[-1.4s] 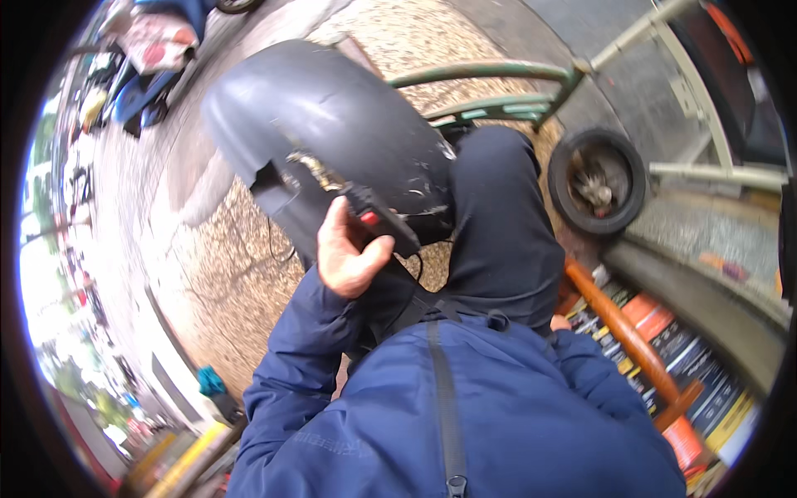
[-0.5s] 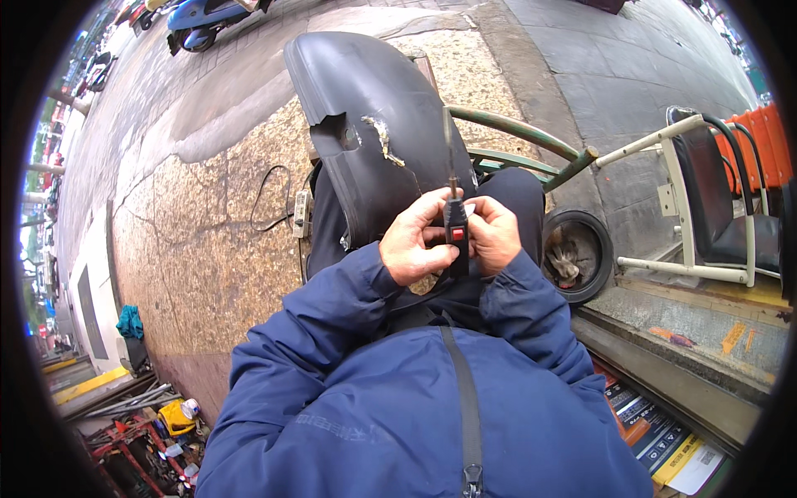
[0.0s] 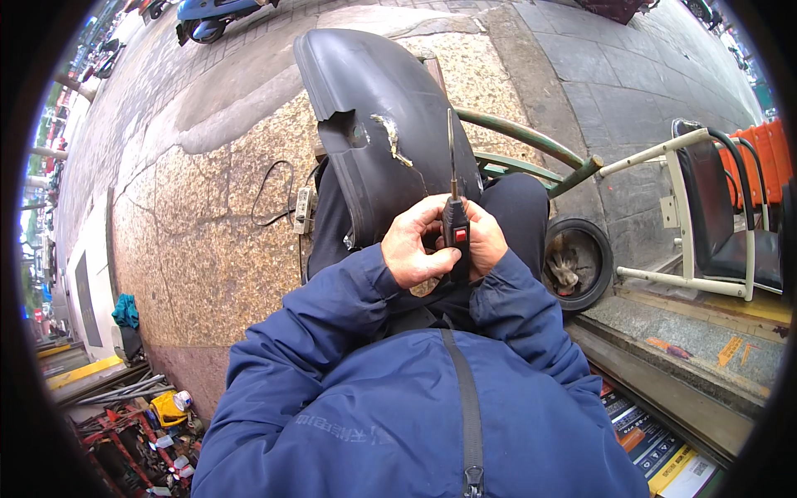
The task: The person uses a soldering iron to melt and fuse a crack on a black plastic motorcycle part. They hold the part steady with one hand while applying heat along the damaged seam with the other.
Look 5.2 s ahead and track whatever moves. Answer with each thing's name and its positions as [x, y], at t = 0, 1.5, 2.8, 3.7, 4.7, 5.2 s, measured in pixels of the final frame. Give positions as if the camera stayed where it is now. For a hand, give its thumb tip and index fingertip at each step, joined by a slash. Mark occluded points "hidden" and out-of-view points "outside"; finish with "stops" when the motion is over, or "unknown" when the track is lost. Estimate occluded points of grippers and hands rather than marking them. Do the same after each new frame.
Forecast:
black soldering iron with red switch: [458, 229] [453, 210] stops
small white plastic piece: hidden [386, 192] [389, 199] [428, 220] stops
left hand: [451, 256]/[462, 207] [398, 198]/[386, 182] [389, 206]/[389, 190] [418, 226]/[425, 203] [332, 126]/[356, 121] [332, 126]/[358, 119]
right hand: [445, 215]/[441, 208] [461, 211]/[434, 218] [437, 210]/[434, 212] [427, 219]/[434, 203] stops

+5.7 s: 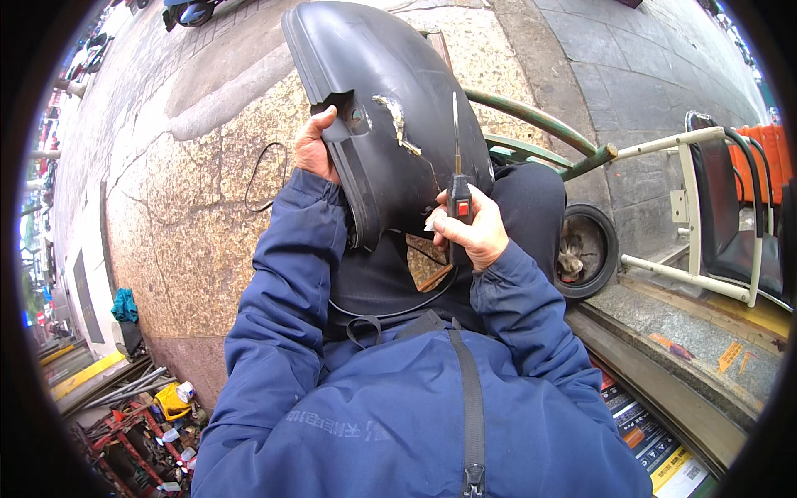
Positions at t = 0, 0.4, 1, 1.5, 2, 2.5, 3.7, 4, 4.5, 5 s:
black soldering iron with red switch: [461, 202] [461, 202] [436, 192] stops
small white plastic piece: [433, 220] [432, 220] [416, 222] stops

